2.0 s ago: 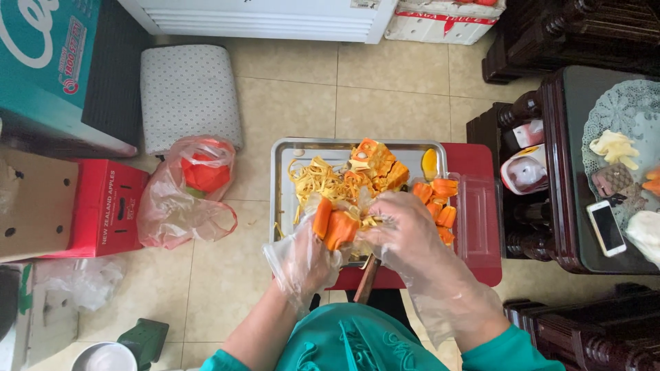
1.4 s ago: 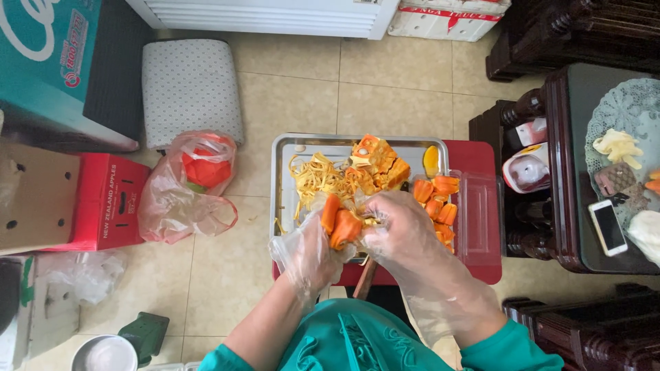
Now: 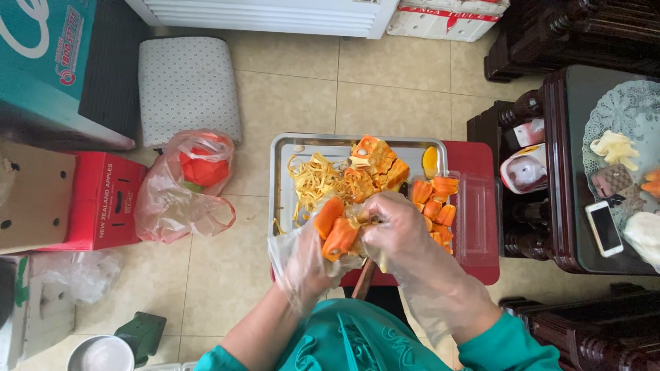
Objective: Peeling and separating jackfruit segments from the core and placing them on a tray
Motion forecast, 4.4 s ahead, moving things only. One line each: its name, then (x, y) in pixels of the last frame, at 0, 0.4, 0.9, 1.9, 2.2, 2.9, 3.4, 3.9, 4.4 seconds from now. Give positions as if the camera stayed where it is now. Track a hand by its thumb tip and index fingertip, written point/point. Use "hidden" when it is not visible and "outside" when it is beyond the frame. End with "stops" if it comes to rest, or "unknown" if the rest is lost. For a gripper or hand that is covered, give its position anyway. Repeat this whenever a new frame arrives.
slim orange jackfruit pod: (328, 216) (323, 211) (327, 210) (322, 218) (319, 210) (307, 211) (273, 190) (273, 197) (262, 203)
plump orange jackfruit pod: (339, 238) (333, 235) (335, 234) (328, 245) (335, 230) (326, 229) (297, 193) (294, 202) (280, 211)
left hand: (330, 200)/(332, 227) (333, 194)/(342, 215) (329, 195)/(329, 214) (340, 260)/(348, 216) (318, 213)/(331, 213) (311, 182)/(318, 212) (269, 184)/(295, 177) (273, 184)/(300, 183) (262, 188)/(291, 186)
right hand: (372, 229)/(367, 225) (364, 230)/(363, 225) (361, 221)/(357, 213) (365, 244)/(362, 234) (368, 234)/(371, 232) (354, 233)/(360, 229) (354, 233)/(365, 206) (353, 216)/(354, 209) (348, 219)/(346, 210)

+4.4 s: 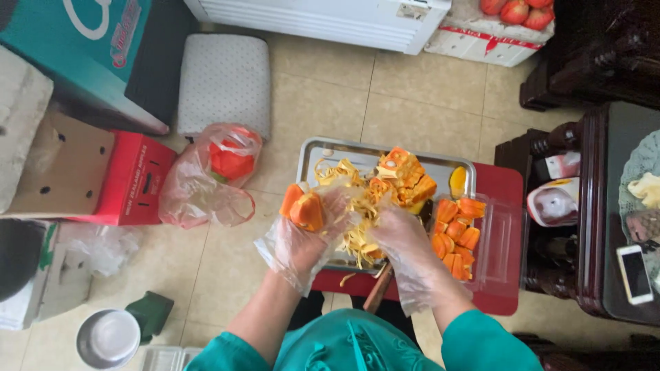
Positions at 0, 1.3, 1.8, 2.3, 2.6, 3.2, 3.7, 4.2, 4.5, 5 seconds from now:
slim orange jackfruit pod: (291, 201) (308, 201) (313, 197) (334, 195) (327, 208) (326, 210) (326, 223) (348, 225) (366, 228) (413, 246)
plump orange jackfruit pod: (307, 211) (323, 206) (329, 202) (356, 196) (371, 206) (506, 250) (453, 228) (464, 223) hidden hidden
left hand: (293, 187)/(322, 188) (308, 186)/(331, 187) (311, 192)/(328, 191) (334, 179)/(347, 183) (325, 200)/(335, 199) (327, 202)/(340, 200) (327, 215)/(340, 211) (350, 219)/(364, 215) (362, 233)/(370, 218) (385, 227)/(392, 216)
right hand: (374, 228)/(371, 219) (369, 238)/(361, 199) (377, 192)/(386, 194) (360, 202)/(361, 185) (379, 213)/(380, 195) (507, 254)/(522, 243) (454, 225)/(457, 215) (468, 231)/(477, 202) (469, 226)/(483, 212) (420, 253)/(420, 230)

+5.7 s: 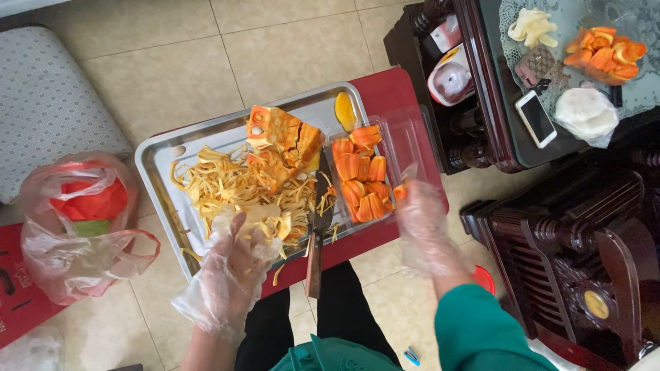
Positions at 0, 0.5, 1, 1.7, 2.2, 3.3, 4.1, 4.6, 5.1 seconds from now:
slim orange jackfruit pod: (400, 192) (390, 203) hidden hidden hidden hidden hidden hidden hidden
stringy yellow jackfruit chunk: (289, 226) (289, 226) (289, 226) (272, 221) (292, 231) (277, 213) (275, 218) (276, 215) (265, 204)
left hand: (246, 242)/(243, 218) (182, 232)/(219, 209) (175, 237)/(199, 218) (221, 270)/(225, 242) (258, 289)/(263, 274) (282, 254)/(258, 220) (271, 264)/(260, 233) (266, 256)/(254, 233) (262, 245)/(241, 219)
right hand: (403, 200)/(399, 188) (388, 212)/(388, 197) (201, 306)/(211, 293) (292, 235)/(279, 223) (296, 235)/(290, 229) (293, 233)/(293, 231) (280, 245)/(282, 239) (283, 233)/(274, 223) (271, 227)/(270, 212)

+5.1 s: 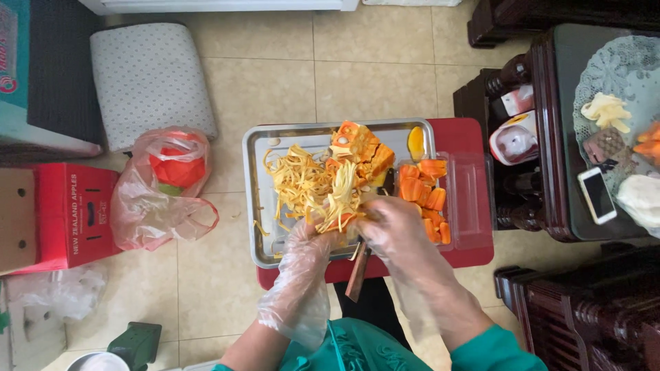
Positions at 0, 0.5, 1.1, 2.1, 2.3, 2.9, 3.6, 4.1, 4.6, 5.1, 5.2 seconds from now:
stringy yellow jackfruit chunk: (339, 206) (345, 214) (346, 218) (341, 213) (340, 211) (329, 204) (336, 198) (329, 209) (327, 218) (323, 222) (326, 224)
left hand: (348, 234)/(335, 208) (342, 229)/(336, 207) (333, 233)/(334, 207) (338, 229)/(331, 202) (332, 221)/(326, 203) (313, 213)/(325, 195) (323, 206)/(317, 196) (317, 194)/(318, 189) (320, 213)/(326, 206) (329, 211)/(316, 208) (330, 211)/(315, 208)
right hand: (359, 221)/(360, 209) (360, 234)/(359, 225) (367, 234)/(373, 229) (356, 231)/(357, 222) (356, 234)/(359, 224) (361, 233)/(360, 214) (346, 218)/(346, 197) (349, 228)/(342, 205) (367, 235)/(342, 222) (345, 228)/(352, 230) (341, 229)/(356, 235)

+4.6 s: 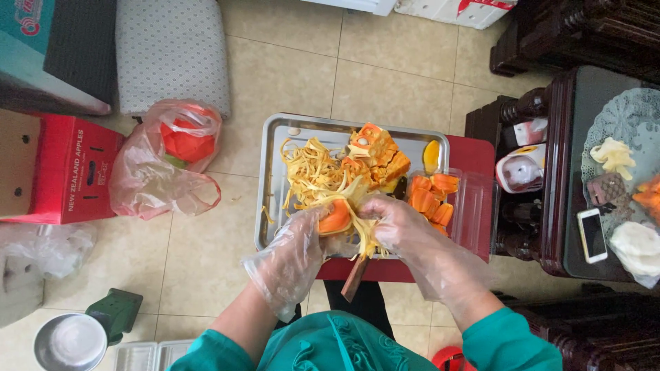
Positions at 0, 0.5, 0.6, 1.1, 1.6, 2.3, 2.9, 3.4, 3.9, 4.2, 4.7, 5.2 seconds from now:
stringy yellow jackfruit chunk: (340, 211) (340, 214) (344, 216) (337, 224) (333, 218) (315, 220) (330, 219) (339, 219) (338, 226) (330, 231) (326, 220) (319, 232)
left hand: (335, 205)/(339, 199) (355, 202)/(336, 199) (357, 202)/(335, 198) (335, 215)/(342, 214) (337, 219)/(343, 216) (316, 222)/(315, 214) (339, 235)/(336, 220) (340, 234)/(331, 213) (326, 242)/(332, 217) (315, 243)/(324, 226) (302, 220)/(317, 222) (315, 213)/(316, 228)
right hand: (378, 234)/(355, 218) (358, 223)/(364, 226) (354, 224)/(367, 232) (366, 229)/(356, 233) (383, 226)/(374, 210) (356, 218)/(353, 184) (344, 216)/(345, 214) (355, 211)/(353, 203) (354, 204)/(361, 199) (344, 198)/(347, 192) (360, 209)/(354, 195) (359, 212)/(370, 171)

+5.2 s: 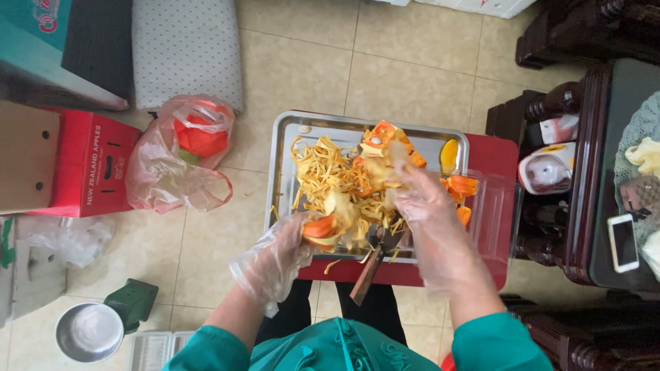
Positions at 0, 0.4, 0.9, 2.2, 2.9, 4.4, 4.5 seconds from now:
stringy yellow jackfruit chunk: (324, 229) (334, 226) (349, 228) (335, 227) (336, 241) (359, 235) (354, 232)
orange jackfruit pod: hidden (333, 215) (351, 208) (462, 188) (467, 209) (470, 197) (470, 197)
left hand: (319, 210)/(320, 225) (325, 193)/(330, 201) (371, 223)/(357, 215) (341, 221)/(341, 228) (339, 221)/(344, 223) (357, 214)/(358, 221) (347, 226)/(350, 228)
right hand: (361, 211)/(374, 168) (346, 220)/(337, 207) (363, 207)/(358, 199) (473, 182)/(441, 184) (486, 220)/(474, 209) (503, 190)/(513, 184) (496, 196)/(502, 189)

